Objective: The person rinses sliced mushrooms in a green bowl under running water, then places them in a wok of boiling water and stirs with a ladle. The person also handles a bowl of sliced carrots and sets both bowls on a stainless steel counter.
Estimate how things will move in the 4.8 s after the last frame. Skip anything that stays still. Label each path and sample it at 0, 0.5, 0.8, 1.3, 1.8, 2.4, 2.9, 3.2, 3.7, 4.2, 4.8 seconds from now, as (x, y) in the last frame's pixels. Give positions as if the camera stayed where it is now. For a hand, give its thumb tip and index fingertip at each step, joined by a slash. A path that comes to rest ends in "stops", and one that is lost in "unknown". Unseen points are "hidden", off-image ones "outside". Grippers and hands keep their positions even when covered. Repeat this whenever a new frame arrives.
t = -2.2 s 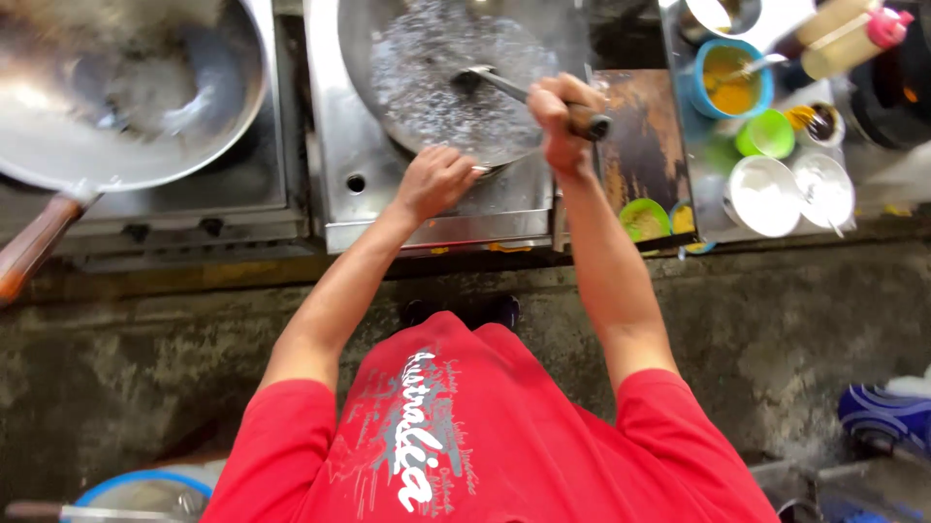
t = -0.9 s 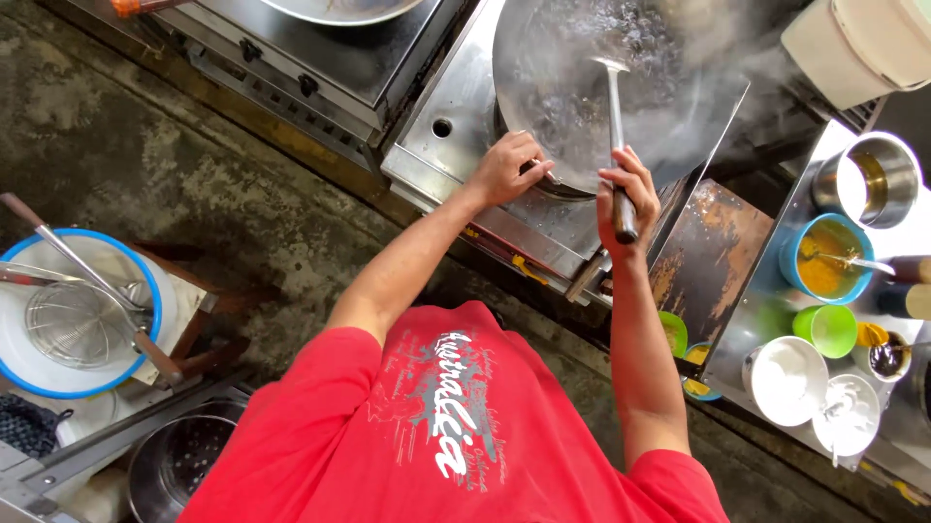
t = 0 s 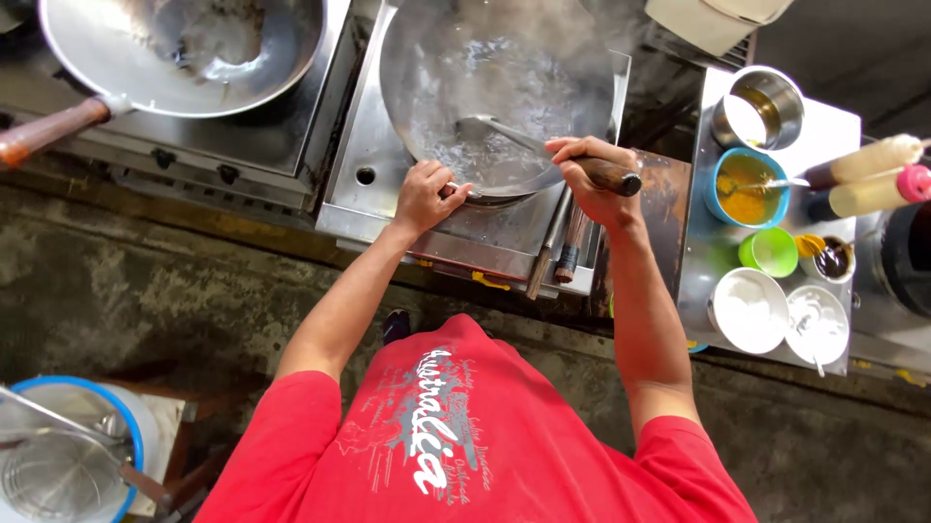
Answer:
long metal ladle with wooden handle: (550, 151) (580, 202) (542, 173) (519, 128) (530, 137) (570, 190) (535, 146) (510, 128) (533, 183) (548, 193) (509, 122)
left hand: (468, 187)/(445, 189) (468, 188)/(445, 190) (467, 197)/(470, 183) (477, 212)/(480, 169) (475, 203)/(472, 184) (477, 200)/(471, 184) (471, 201)/(464, 190) stops
right hand: (568, 163)/(558, 157) (593, 224)/(585, 212) (547, 206)/(544, 196) (509, 166)/(514, 151) (532, 166)/(528, 148) (574, 211)/(571, 200) (536, 182)/(536, 167) (514, 161)/(515, 146) (549, 199)/(542, 187) (558, 214)/(552, 197) (516, 150)/(510, 137)

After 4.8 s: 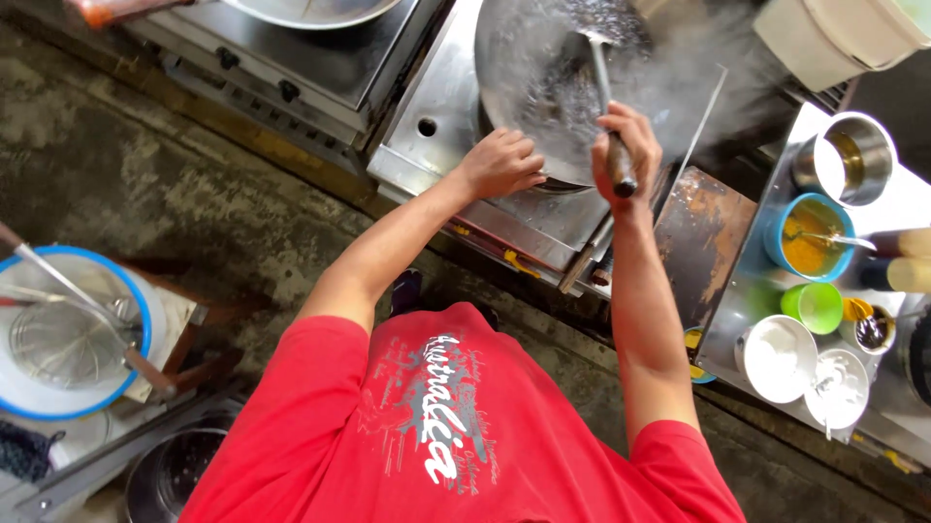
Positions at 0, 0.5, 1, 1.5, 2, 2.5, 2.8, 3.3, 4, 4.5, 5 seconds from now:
long metal ladle with wooden handle: (607, 105) (602, 118) (630, 186) (611, 164) (618, 105) (619, 149) (642, 178) (639, 204) (614, 113) (624, 148) (666, 193)
right hand: (605, 136)/(603, 121) (605, 140)/(603, 124) (629, 205)/(629, 190) (606, 197)/(609, 177) (608, 137)/(615, 113) (620, 171)/(621, 152) (648, 198)/(646, 181) (627, 226)/(633, 206) (599, 146)/(611, 124) (620, 166)/(624, 146) (665, 214)/(666, 198)

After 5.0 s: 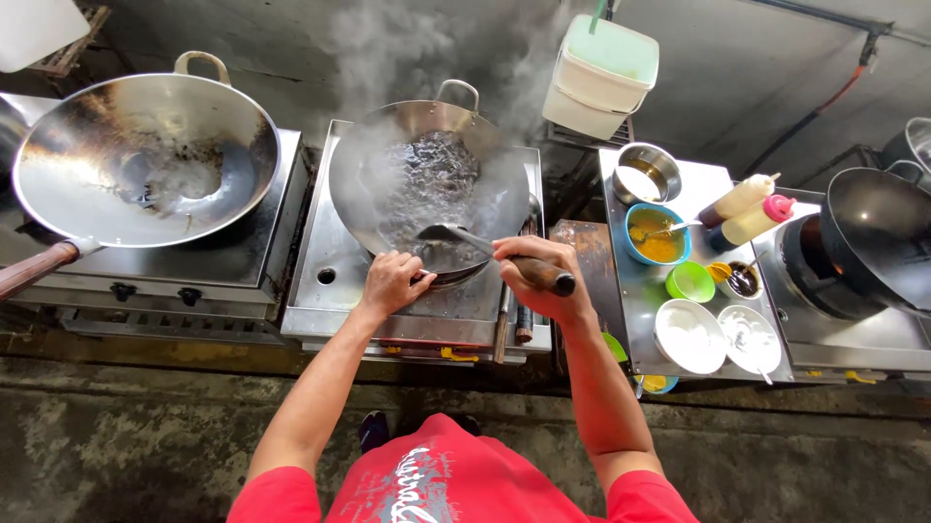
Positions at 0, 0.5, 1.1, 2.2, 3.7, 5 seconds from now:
long metal ladle with wooden handle: (498, 251) (466, 244) (451, 206) (493, 266) (481, 234) (459, 207)
right hand: (505, 266)/(499, 255) (464, 267)/(470, 246) (453, 232)/(451, 213) (501, 278)/(495, 266) (489, 244)/(482, 232) (467, 229)/(460, 212)

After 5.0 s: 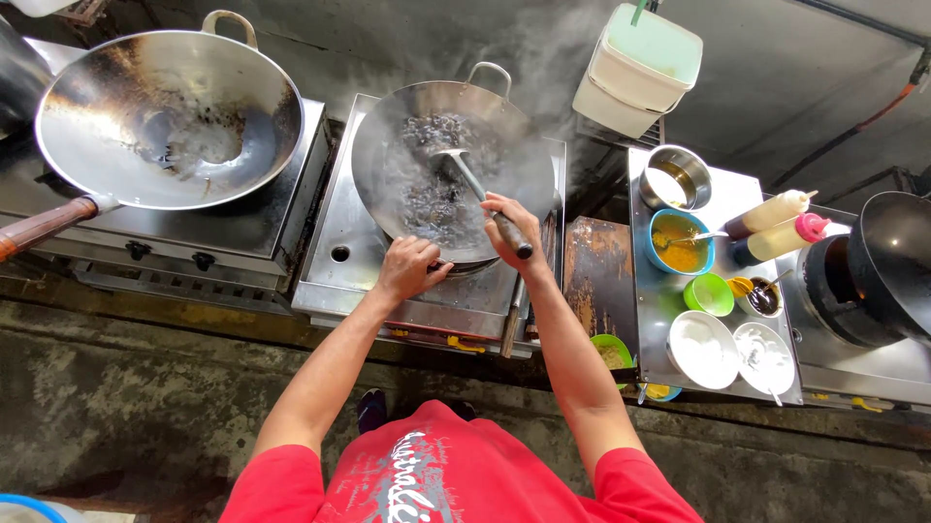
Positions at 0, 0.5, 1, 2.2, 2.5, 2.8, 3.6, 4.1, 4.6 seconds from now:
long metal ladle with wooden handle: (484, 198) (509, 226) (557, 258) (491, 206) (514, 229) (555, 247) (490, 212) (488, 217) (563, 254)
right hand: (490, 221)/(485, 202) (513, 233)/(509, 225) (567, 267)/(560, 259) (499, 220)/(495, 207) (523, 238)/(516, 230) (565, 255)/(556, 246) (495, 237)/(492, 219) (500, 230)/(494, 218) (581, 260)/(571, 251)

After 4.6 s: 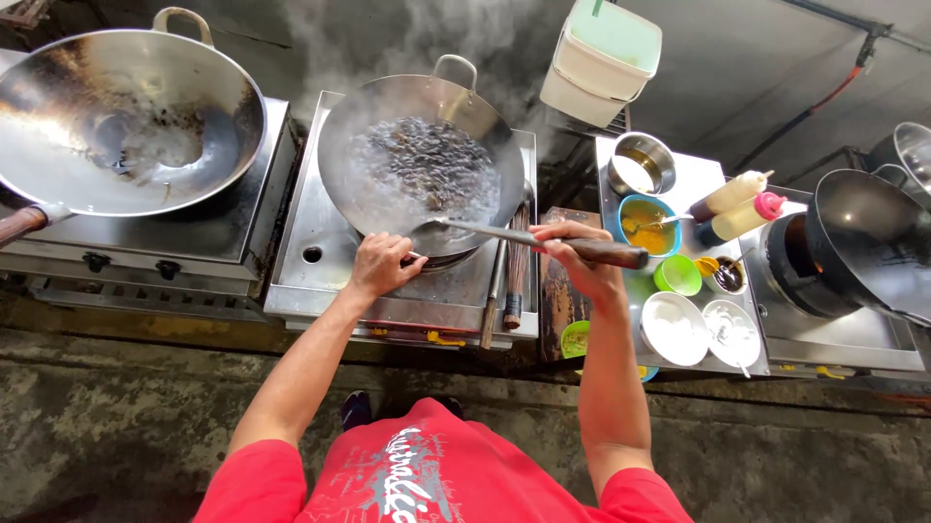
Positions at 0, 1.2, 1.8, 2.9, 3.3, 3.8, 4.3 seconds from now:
long metal ladle with wooden handle: (532, 240) (456, 206) (535, 246) (456, 198) (488, 226) (531, 251) (466, 212)
left hand: (424, 259)/(403, 259) (422, 261)/(403, 258) (423, 260)/(404, 258) (423, 261)/(402, 259) (418, 262)/(408, 251) (408, 262)/(408, 247) (399, 258)/(401, 247)
right hand: (550, 245)/(540, 237) (470, 218)/(464, 207) (552, 250)/(542, 241) (464, 214)/(462, 198) (497, 233)/(492, 222) (539, 260)/(533, 247) (470, 233)/(468, 216)

